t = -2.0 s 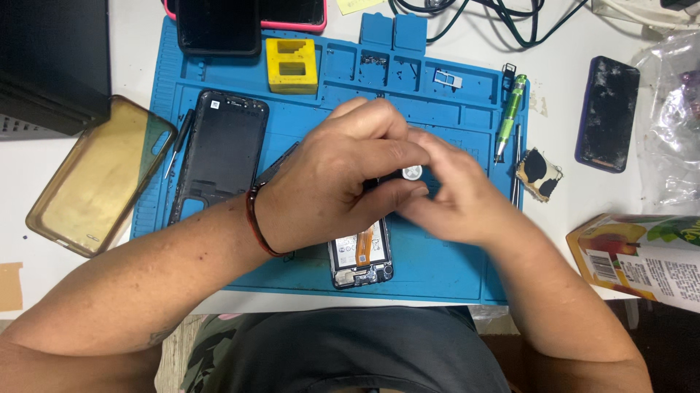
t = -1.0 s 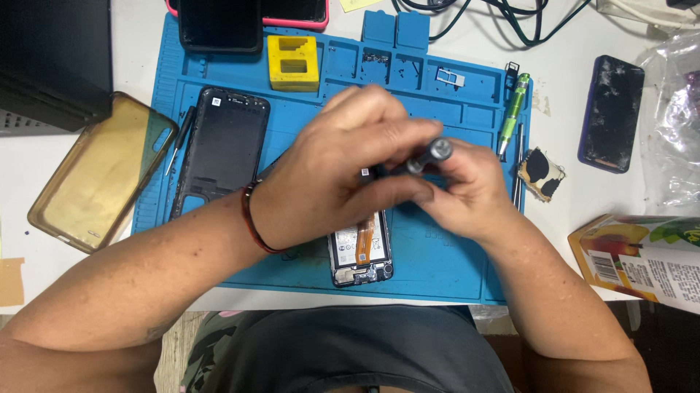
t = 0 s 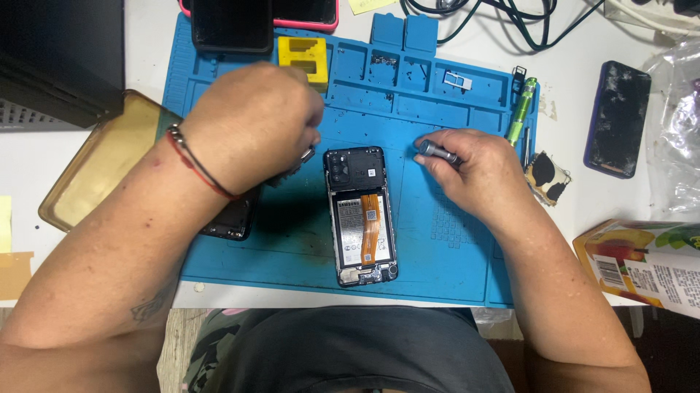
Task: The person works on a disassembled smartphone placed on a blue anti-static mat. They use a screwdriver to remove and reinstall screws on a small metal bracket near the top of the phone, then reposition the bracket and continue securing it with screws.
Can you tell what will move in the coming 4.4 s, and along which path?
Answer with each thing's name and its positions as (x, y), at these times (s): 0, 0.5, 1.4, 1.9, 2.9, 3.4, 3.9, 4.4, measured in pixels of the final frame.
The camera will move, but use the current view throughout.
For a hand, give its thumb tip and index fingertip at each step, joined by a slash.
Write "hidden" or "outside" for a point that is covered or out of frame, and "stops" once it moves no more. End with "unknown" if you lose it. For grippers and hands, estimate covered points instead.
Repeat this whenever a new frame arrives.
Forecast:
silver precision screwdriver: (446, 155) (451, 147) (446, 140) (444, 139) hidden hidden hidden (450, 140)
small black bracket cover: (293, 166) (293, 166) (293, 166) (298, 164) (424, 164) (428, 165) (448, 149) (453, 139)
left hand: (310, 136)/(298, 127) (263, 91)/(252, 85) (307, 160)/(297, 145) (287, 167)/(285, 152) (310, 172)/(311, 160) (316, 165)/(311, 163) (332, 134)/(335, 127) (346, 216)/(373, 211)
right hand: (419, 160)/(418, 140) (421, 151)/(432, 132) (425, 142)/(430, 126) (421, 146)/(426, 127) (414, 154)/(419, 147) (414, 153)/(419, 148) (429, 139)/(435, 134) (440, 134)/(451, 126)

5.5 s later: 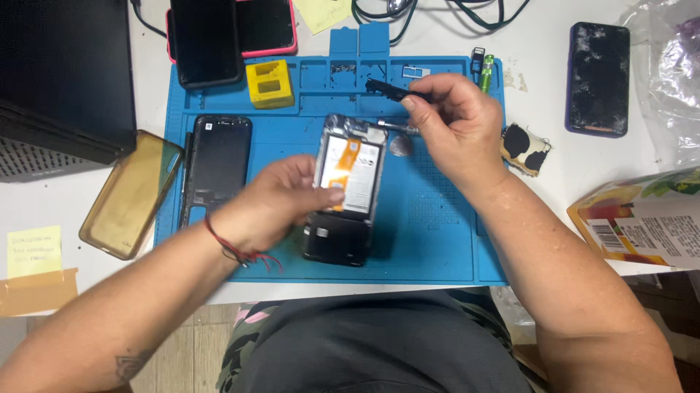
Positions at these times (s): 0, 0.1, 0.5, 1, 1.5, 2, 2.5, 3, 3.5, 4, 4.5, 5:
silver precision screwdriver: (417, 130) (417, 130) (417, 130) (417, 130) (417, 130) (417, 130) (417, 130) (417, 130) (417, 130) (409, 120) (409, 120) (433, 95)
small black bracket cover: (394, 92) (391, 97) (362, 144) (352, 157) (352, 157) (356, 156) (357, 155) (360, 156) (371, 157) (362, 158) (353, 160) (344, 161)
opened smartphone with exposed battery: (345, 191) (358, 198) (356, 210) stops
left hand: (338, 199)/(335, 184) (357, 207)/(350, 195) (324, 213)/(331, 197) (331, 173)/(336, 144) (329, 166)/(337, 152) (331, 159)/(337, 154) (333, 156)/(340, 147) (329, 171)/(340, 172) (359, 179)/(362, 176) (373, 183)/(378, 171) (374, 188)/(367, 171) (360, 204)/(358, 176)
right hand: (407, 102)/(414, 87) (405, 101)/(408, 89) (372, 146)/(373, 140) (363, 161)/(365, 162) (363, 160)/(361, 158) (375, 157)/(371, 157) (380, 152)/(372, 153) (390, 158)/(376, 160) (420, 118)/(411, 98) (411, 135)/(407, 127) (413, 125)/(413, 114) (403, 100)/(406, 98)

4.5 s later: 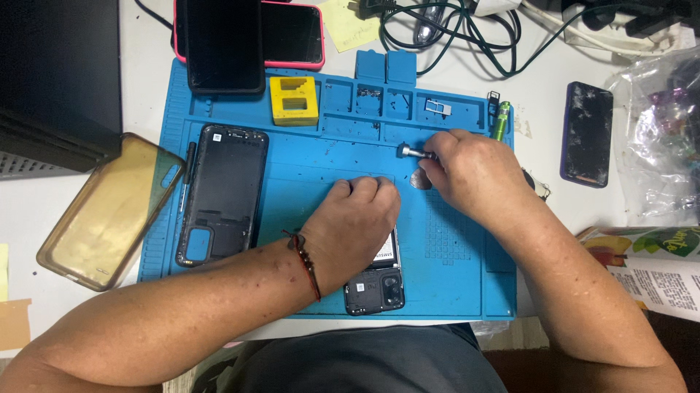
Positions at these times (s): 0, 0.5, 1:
silver precision screwdriver: (427, 155) (459, 137) (410, 157)
left hand: (386, 219)/(381, 201) (377, 236)/(377, 208) (374, 235)/(389, 200)
right hand: (432, 161)/(433, 151) (431, 139)/(434, 136) (389, 162)/(398, 142)

